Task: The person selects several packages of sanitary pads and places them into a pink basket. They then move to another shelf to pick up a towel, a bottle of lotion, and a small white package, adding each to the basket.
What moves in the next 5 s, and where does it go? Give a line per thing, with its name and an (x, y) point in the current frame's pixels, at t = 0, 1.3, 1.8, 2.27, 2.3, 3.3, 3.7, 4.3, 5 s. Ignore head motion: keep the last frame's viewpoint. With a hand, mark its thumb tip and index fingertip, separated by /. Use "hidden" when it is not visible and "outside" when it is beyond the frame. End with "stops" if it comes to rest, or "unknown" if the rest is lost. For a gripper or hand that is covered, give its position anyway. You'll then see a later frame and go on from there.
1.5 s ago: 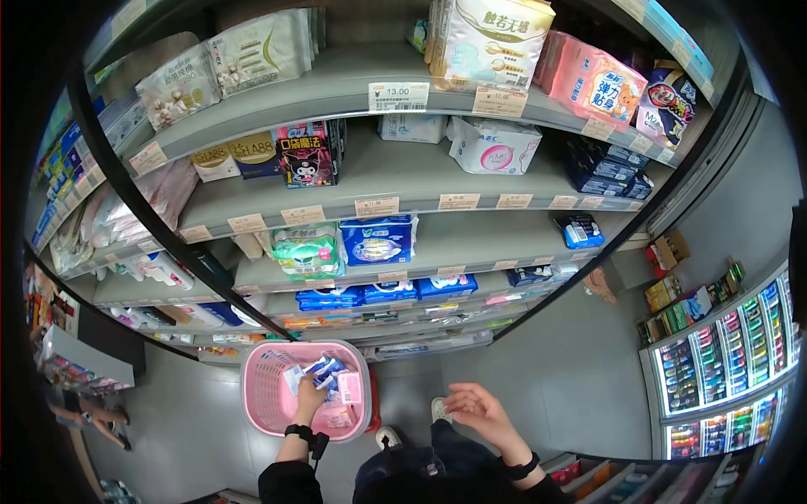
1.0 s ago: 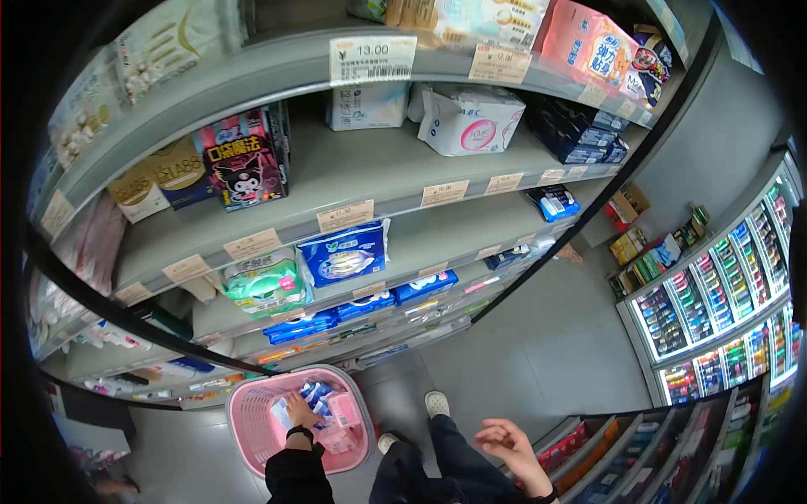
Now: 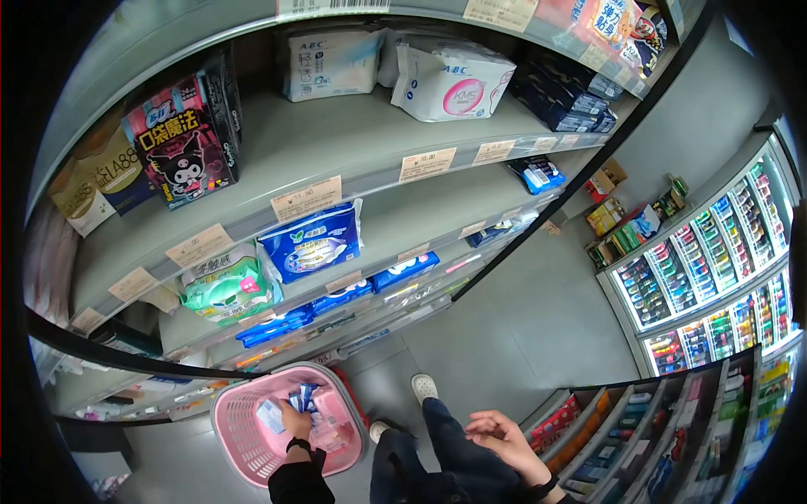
stack of blue sanitary pad packs: (303, 398) (391, 466) (433, 398) (464, 322) (468, 319) (489, 319) (501, 322) (500, 288) (501, 317)
left hand: (309, 414)/(281, 398) (373, 492)/(344, 450) (407, 415)/(384, 388) (442, 359)/(415, 340) (445, 357)/(418, 338) (438, 335)/(435, 323) (502, 339)/(450, 315) (514, 337)/(452, 311) (517, 338)/(471, 305)
right hand: (476, 437)/(472, 417) (429, 474)/(420, 425) (471, 384)/(461, 359) (514, 286)/(505, 266) (517, 280)/(507, 261) (504, 283)/(485, 275) (513, 298)/(487, 281) (527, 280)/(502, 270) (515, 318)/(489, 274)

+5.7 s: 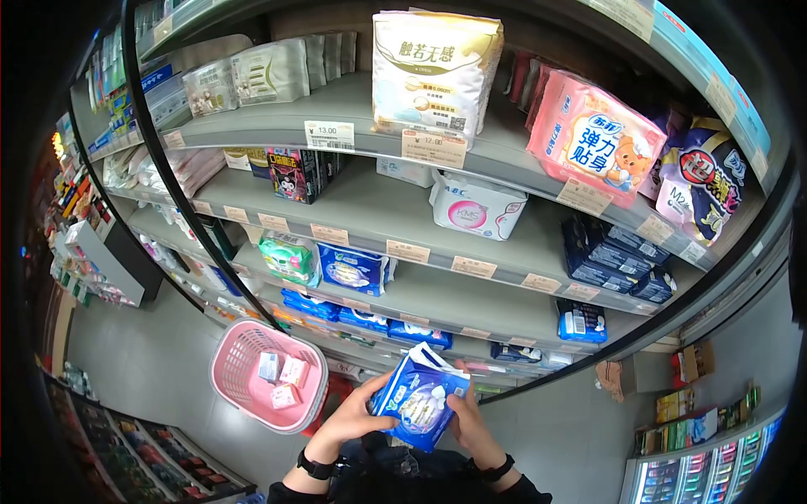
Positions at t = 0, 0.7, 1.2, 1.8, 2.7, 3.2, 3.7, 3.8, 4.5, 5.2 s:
stack of blue sanitary pad packs: (420, 397) (412, 397) (397, 416) (370, 348) (340, 279) (348, 273) (350, 272) (353, 272) (350, 273) (343, 270)
left hand: (398, 424)/(399, 374) (399, 422)/(378, 371) (381, 436)/(372, 374) (362, 386)/(336, 318) (321, 305)/(315, 269) (331, 290)/(335, 259) (331, 287)/(334, 261) (336, 288)/(336, 259) (346, 293)/(352, 258) (332, 319)/(328, 287)
right hand: (443, 397)/(459, 364) (434, 408)/(444, 381) (409, 439)/(428, 380) (377, 376)/(401, 330) (349, 307)/(382, 276) (349, 288)/(371, 271) (353, 294)/(381, 264) (359, 295)/(388, 264) (402, 311)/(412, 292) (425, 331)/(428, 315)

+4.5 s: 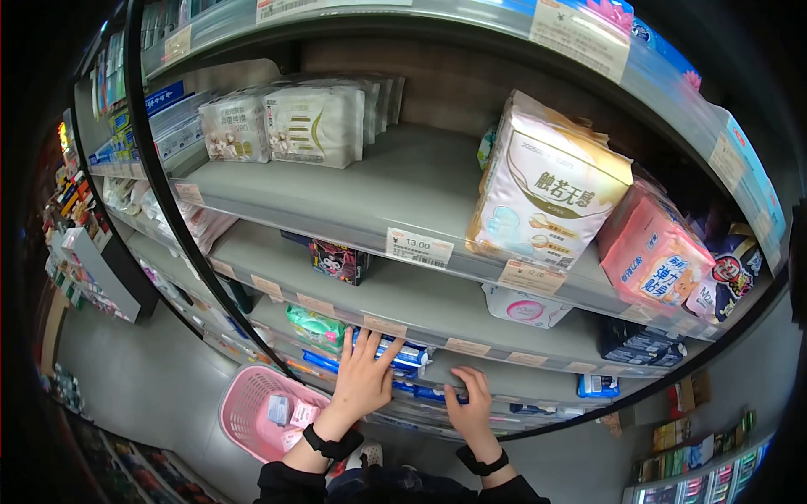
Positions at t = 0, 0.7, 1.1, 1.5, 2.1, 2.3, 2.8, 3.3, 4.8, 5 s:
stack of blue sanitary pad packs: (397, 355) (391, 354) (386, 349) (387, 341) (394, 357) (384, 346) (396, 347) (403, 355) (384, 352) (384, 352)
left hand: (390, 372)/(399, 340) (379, 400)/(377, 372) (340, 477)/(335, 467) (345, 486)/(335, 472) (413, 391)/(400, 351) (415, 385)/(397, 350) (429, 358)/(413, 322) (416, 378)/(403, 341) (306, 436)/(288, 420) (310, 431)/(286, 413)
right hand: (445, 388)/(456, 369) (465, 405)/(469, 390) (442, 338)/(438, 329) (440, 340)/(439, 327) unknown

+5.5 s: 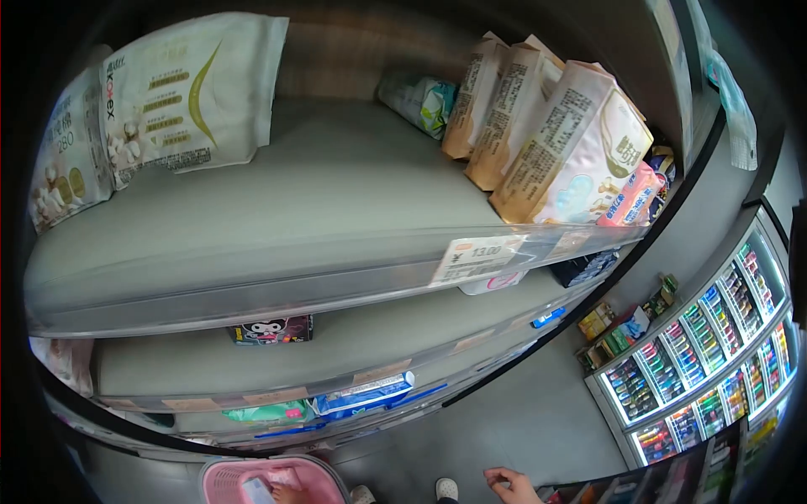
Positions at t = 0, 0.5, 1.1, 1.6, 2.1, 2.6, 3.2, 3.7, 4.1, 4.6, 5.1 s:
pink sanitary pad pack: (285, 480) (285, 484) outside (479, 500) (476, 480) (481, 486) (472, 486) (452, 493) (461, 486) (478, 486) (513, 321)
left hand: (310, 492)/(269, 484) (286, 485)/(263, 490) outside (435, 500)/(442, 490) outside/(427, 459) outside/(436, 464) outside/(420, 465) (406, 487)/(420, 469) (410, 492)/(424, 470) (456, 493)/(442, 471) outside
right hand: (495, 483)/(490, 473) (485, 483)/(478, 473) outside/(429, 471) outside/(496, 460) (502, 480)/(492, 437) (505, 487)/(491, 447) outside/(520, 470) outside/(497, 468) (496, 499)/(501, 458) (493, 489)/(483, 448) (525, 328)/(536, 303)

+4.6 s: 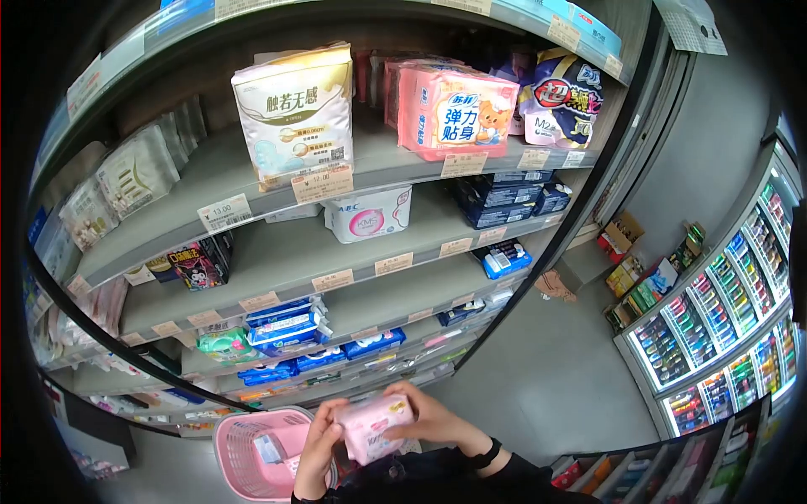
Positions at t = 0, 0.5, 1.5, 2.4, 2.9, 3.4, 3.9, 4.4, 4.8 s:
pink sanitary pad pack: (376, 427) (447, 271) (440, 261) hidden hidden hidden hidden hidden (449, 264)
pink sanitary pad pack: (291, 465) (291, 465) (291, 465) (304, 463) (300, 462) (318, 428) (401, 384) (472, 291) (472, 271)
left hand: (342, 424)/(345, 405) (306, 446)/(307, 434) (265, 467)/(268, 462) (319, 474)/(316, 467) (310, 476)/(308, 454) (310, 435)/(294, 411) (396, 400)/(363, 370) (421, 398)/(406, 373) (407, 422)/(397, 408)
right hand: (389, 434)/(388, 392) (458, 277)/(467, 251) (443, 250)/(449, 235) (427, 433)/(427, 426) (428, 430)/(427, 421) (354, 433)/(348, 396) (416, 396)/(414, 349) (482, 308)/(497, 275) (484, 278)/(489, 258)

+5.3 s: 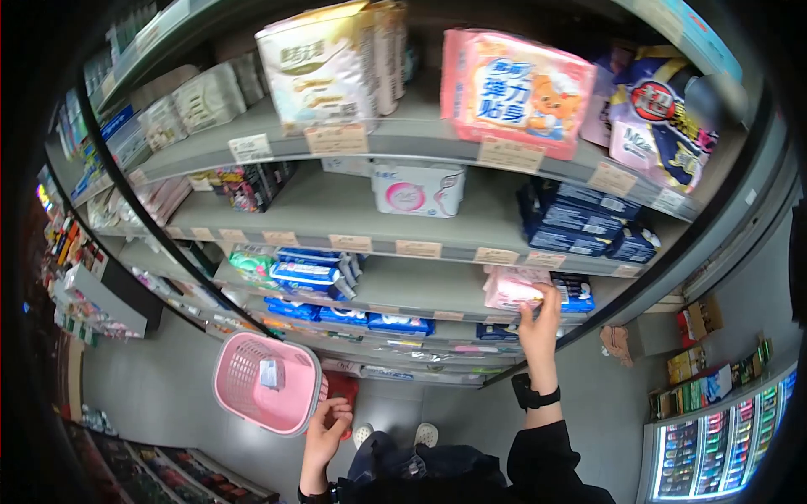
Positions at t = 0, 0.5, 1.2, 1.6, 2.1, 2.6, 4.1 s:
white and pale blue ABC pack: (271, 373) (271, 373) (265, 364) (272, 378) (262, 366) (278, 384) (291, 416)
left hand: (349, 419)/(346, 403) (279, 392)/(271, 383) (282, 379)/(269, 354) (275, 382)/(265, 364) (252, 365)/(246, 352) (260, 395)/(258, 348) (257, 406)/(291, 387)
right hand: (526, 306)/(536, 287) (493, 354)/(498, 343) (360, 433)/(365, 425) (348, 434)/(354, 427) (313, 411)/(317, 403) (274, 410)/(297, 373) (304, 438)/(322, 407)

